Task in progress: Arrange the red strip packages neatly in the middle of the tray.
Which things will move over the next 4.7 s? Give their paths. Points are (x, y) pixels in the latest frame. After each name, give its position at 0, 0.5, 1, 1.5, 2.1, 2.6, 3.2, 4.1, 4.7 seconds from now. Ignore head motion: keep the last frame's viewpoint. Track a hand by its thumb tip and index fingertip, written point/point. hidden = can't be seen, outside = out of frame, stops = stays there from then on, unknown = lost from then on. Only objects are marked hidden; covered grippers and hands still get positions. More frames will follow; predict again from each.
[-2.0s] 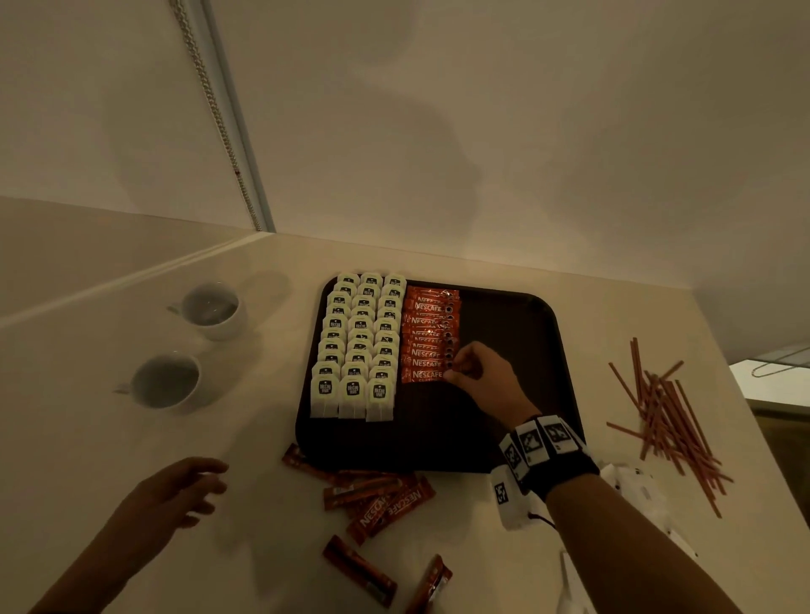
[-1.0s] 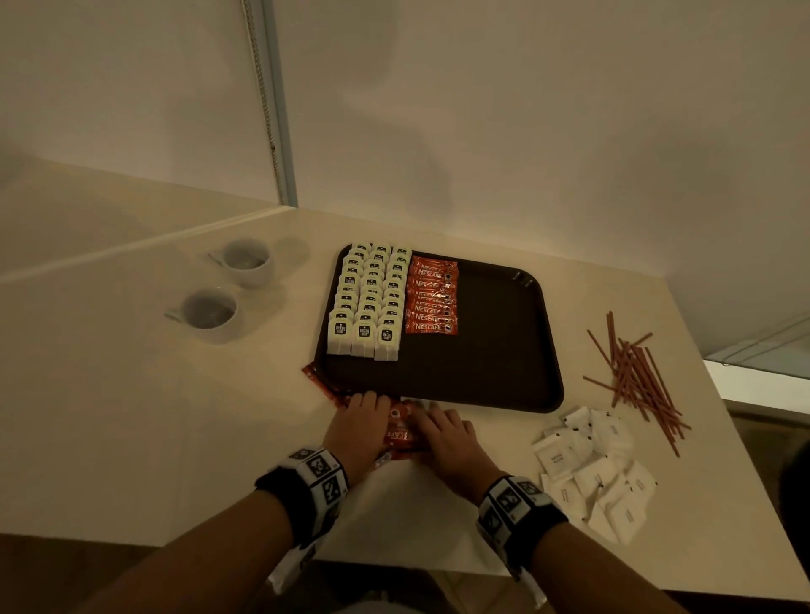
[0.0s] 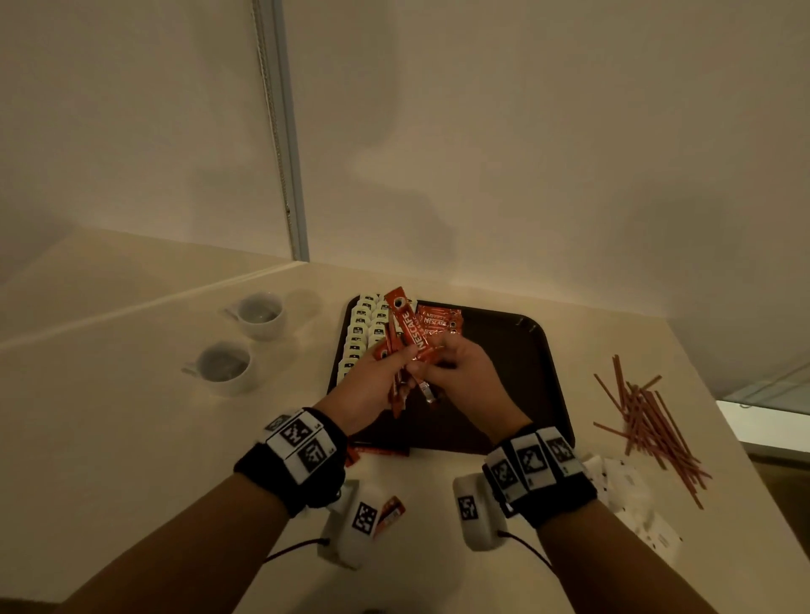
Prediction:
bunch of red Nescafe sachets: (406, 348) (379, 320) (409, 319) (391, 296) (348, 316) (352, 325) (361, 330) (371, 314) (387, 314)
red Nescafe sachet: hidden (413, 322) (441, 327) (427, 322) (442, 371) (435, 379) (433, 380) (439, 368) (439, 368)
left hand: (417, 345)/(425, 344) (405, 308)/(403, 314) (436, 341)/(429, 328) (416, 311)/(410, 305) (365, 306)/(361, 309) (362, 314)/(373, 312) (373, 315)/(382, 314) (407, 310)/(395, 313) (425, 332)/(397, 322)
right hand: (412, 365)/(412, 348) (427, 343)/(426, 336) (458, 312)/(452, 312) (446, 330)/(440, 318) (465, 372)/(462, 365) (455, 379)/(458, 370) (451, 377)/(456, 367) (433, 334)/(434, 332) (424, 329)/(439, 297)

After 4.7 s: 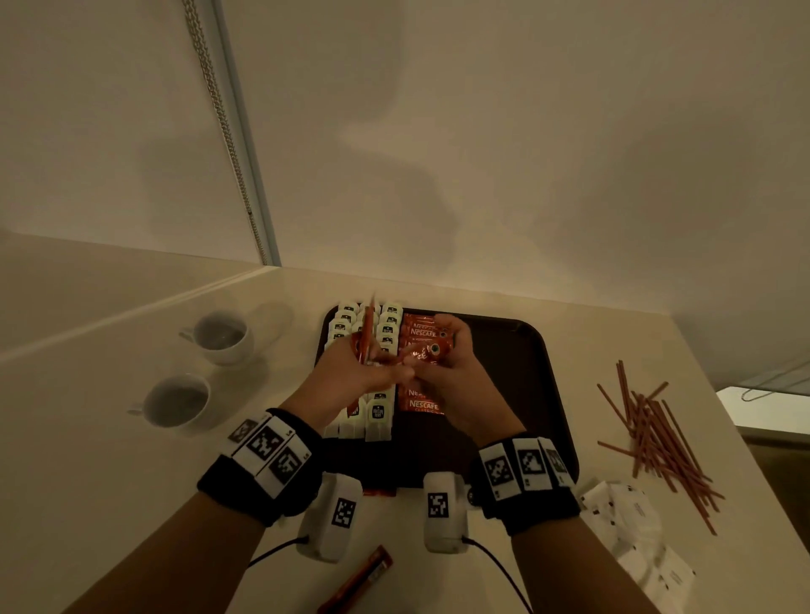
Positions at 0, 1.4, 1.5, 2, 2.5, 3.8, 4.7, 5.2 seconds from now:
bunch of red Nescafe sachets: (364, 342) (316, 345) (306, 353) (307, 356) (307, 362) (356, 329) (323, 351) (326, 359)
red Nescafe sachet: (421, 354) (431, 387) (429, 403) (424, 409) (422, 406) (424, 413) (424, 413) hidden
red Nescafe sachet: hidden hidden hidden hidden hidden (385, 343) (423, 378) (423, 417)
left hand: (408, 367)/(375, 357) (339, 335)/(326, 351) (326, 344)/(315, 355) (325, 351)/(321, 356) (322, 354)/(315, 361) (389, 342)/(381, 338) (333, 338)/(331, 352) (327, 344)/(339, 344)
right hand: (407, 363)/(424, 320) (448, 391)/(449, 382) (450, 408)/(452, 398) (442, 415)/(448, 405) (440, 410)/(450, 398) (400, 351)/(390, 342) (448, 383)/(447, 376) (447, 418)/(449, 411)

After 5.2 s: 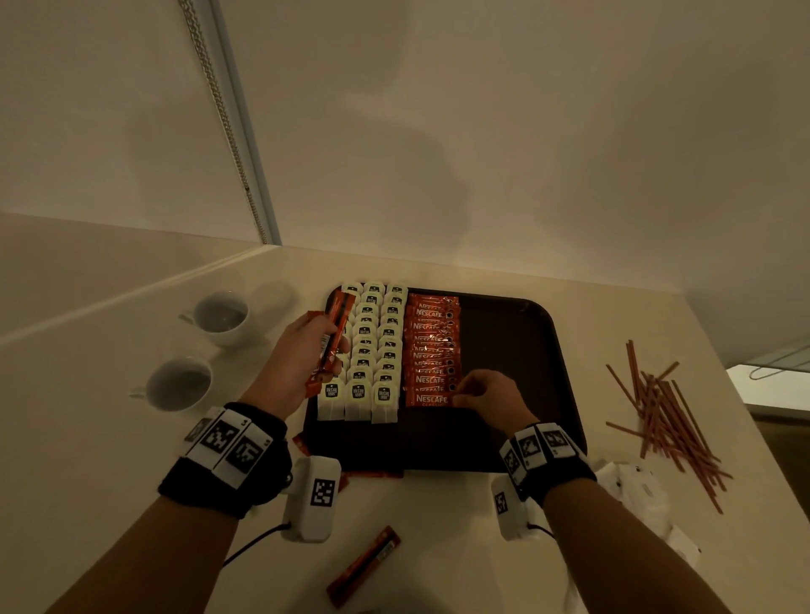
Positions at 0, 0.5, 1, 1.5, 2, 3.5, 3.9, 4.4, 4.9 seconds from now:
bunch of red Nescafe sachets: (330, 342) (329, 342) (330, 341) (337, 344) (364, 330) (332, 332) hidden hidden hidden
red Nescafe sachet: hidden hidden hidden hidden hidden (400, 338) (437, 414) (430, 406) (430, 408)
left hand: (331, 327)/(343, 326) (330, 327)/(341, 326) (331, 328)/(342, 327) (337, 332)/(351, 325) (379, 339)/(384, 327) (373, 314)/(377, 322) (335, 314)/(333, 319) (338, 318)/(339, 322) (324, 342)/(314, 334)
right hand: (454, 400)/(457, 392) (452, 399)/(459, 389) (451, 396)/(459, 388) (452, 396)/(462, 388) (442, 323)/(426, 338) (430, 343)/(419, 332) (460, 415)/(464, 405) (450, 411)/(457, 401) (451, 409)/(458, 398)

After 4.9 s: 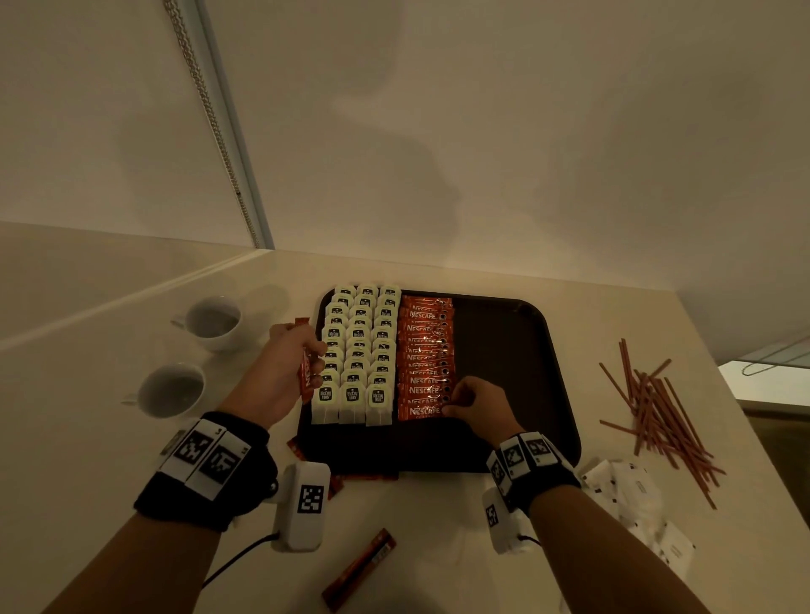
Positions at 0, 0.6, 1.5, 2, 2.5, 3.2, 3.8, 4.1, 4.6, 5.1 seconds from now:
red Nescafe sachet: (305, 361) (379, 352) (376, 327) (387, 355) (431, 429) (426, 419) stops
red Nescafe sachet: (358, 568) (358, 568) (358, 568) (358, 568) (358, 568) (358, 568) (358, 568) (350, 581) (356, 541) (348, 527)
red Nescafe sachet: (311, 462) (311, 462) (311, 462) (311, 462) (311, 462) (311, 462) (311, 462) (314, 472) (303, 480) (268, 440)
red Nescafe sachet: (366, 477) (366, 477) (366, 477) (366, 477) (366, 477) (366, 477) (366, 477) (366, 477) (364, 474) (366, 520)
left hand: (317, 346)/(306, 338) (384, 356)/(387, 348) (377, 318)/(373, 309) (374, 353)/(372, 343) (260, 444)/(273, 438) (207, 493)/(225, 487) (261, 487)/(257, 457) (317, 466)/(301, 427) (287, 496)/(281, 483) (273, 470)/(288, 445)
right hand: (446, 411)/(452, 400) (412, 338)/(403, 331) (392, 338)/(378, 327) (406, 358)/(400, 350) (452, 433)/(447, 425) (447, 422)/(456, 410) (400, 454)/(401, 443) (346, 588)/(339, 550) (355, 551)/(362, 470) (360, 532)/(356, 492)

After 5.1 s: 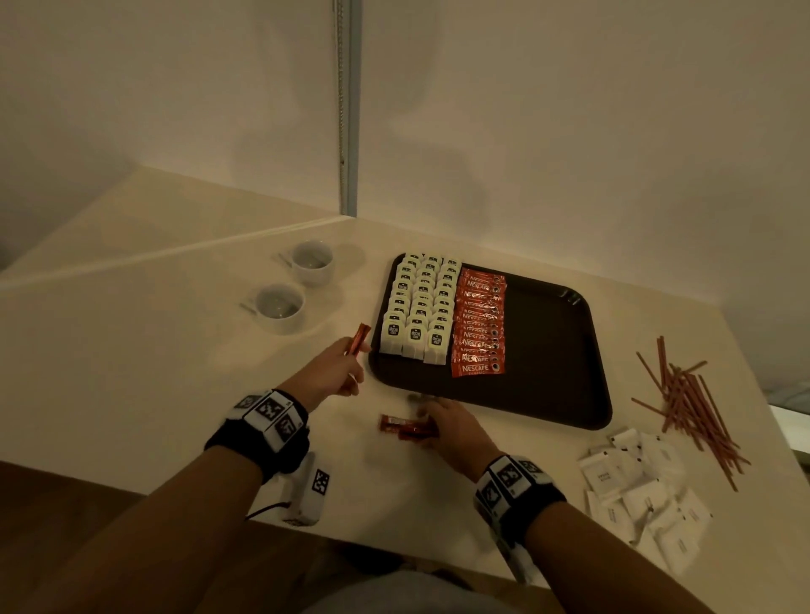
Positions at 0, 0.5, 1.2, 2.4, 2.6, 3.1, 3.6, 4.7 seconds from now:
red Nescafe sachet: (408, 427) (445, 360) (475, 289) (496, 282) (487, 287) (478, 372) stops
red Nescafe sachet: (356, 344) (369, 314) (433, 262) (464, 259) (452, 265) (396, 274) stops
red Nescafe sachet: (418, 433) (418, 375) (419, 279) (444, 265) (433, 272) (382, 278) stops
left hand: (357, 367)/(368, 353) (414, 315)/(394, 330) (458, 278)/(455, 285) (486, 271)/(475, 267) (475, 278)/(464, 276) (409, 280)/(407, 289) (408, 283)/(404, 294) (404, 284)/(401, 295)
right hand: (415, 435)/(413, 407) (439, 369)/(442, 364) (463, 311)/(476, 303) (505, 292)/(495, 280) (498, 298)/(495, 289) (496, 381)/(496, 374) (487, 372)/(495, 366) (485, 369)/(501, 350)

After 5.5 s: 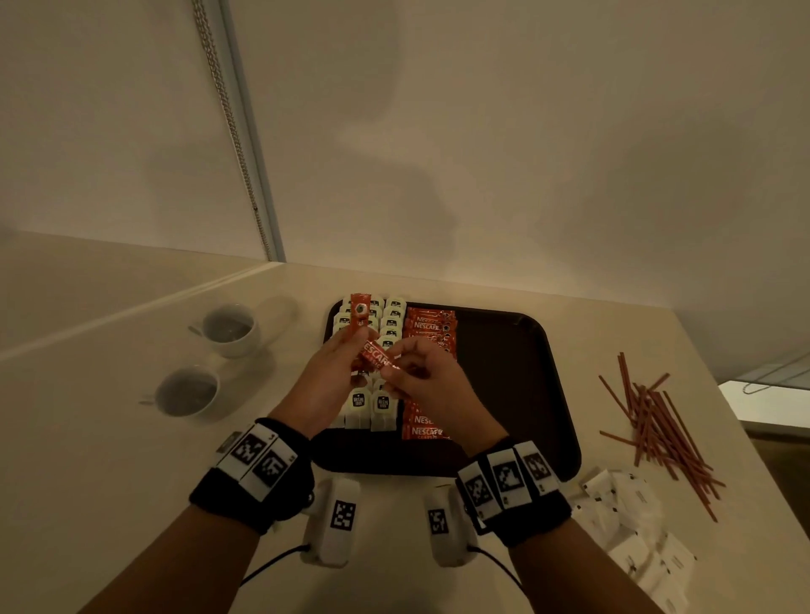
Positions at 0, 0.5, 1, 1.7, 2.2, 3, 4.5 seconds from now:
red Nescafe sachet: (359, 324) (358, 334) (355, 343) (309, 373) (317, 376) (389, 362) (432, 451)
red Nescafe sachet: (377, 356) (397, 356) (397, 360) (429, 444) stops
left hand: (363, 329)/(382, 337) (390, 356)/(390, 345) (385, 358)/(385, 358) (313, 362)/(321, 369) (319, 371)/(327, 374) (388, 359)/(386, 346) (185, 538)/(202, 533)
right hand: (386, 371)/(387, 358) (417, 351)/(413, 343) (424, 357)/(418, 347) (449, 446)/(454, 437) (450, 441)/(461, 430) (410, 365)/(399, 357) (453, 453)/(456, 445)

